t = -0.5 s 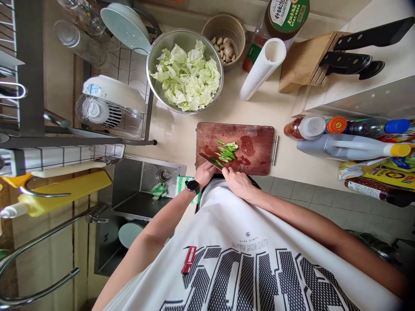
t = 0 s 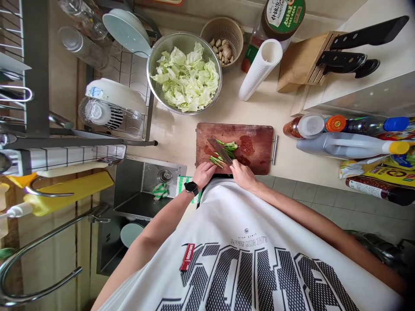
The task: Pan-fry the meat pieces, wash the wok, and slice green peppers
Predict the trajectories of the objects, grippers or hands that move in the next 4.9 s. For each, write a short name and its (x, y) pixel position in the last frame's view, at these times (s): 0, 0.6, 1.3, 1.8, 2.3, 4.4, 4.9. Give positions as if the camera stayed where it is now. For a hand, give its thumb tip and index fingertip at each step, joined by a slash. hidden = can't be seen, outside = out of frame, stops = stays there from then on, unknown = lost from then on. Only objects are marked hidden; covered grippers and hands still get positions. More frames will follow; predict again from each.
steel cleaver with dark handle: (222, 152) (230, 161) (237, 154) (225, 136) (243, 105) (254, 148) (253, 147)
sliced green peppers: (223, 154) (220, 157) (224, 153) (225, 141) (172, 64) (203, 76) (203, 76)
left hand: (215, 168)/(218, 167) (221, 163)/(215, 152) (227, 151)/(221, 146) (228, 134)/(225, 134) (179, 57)/(177, 57) unknown
right hand: (231, 167)/(231, 167) (244, 170)/(239, 166) (241, 167)/(244, 168) (228, 159)/(228, 157) (249, 124)/(245, 124) (259, 161)/(260, 152) (259, 161)/(260, 151)

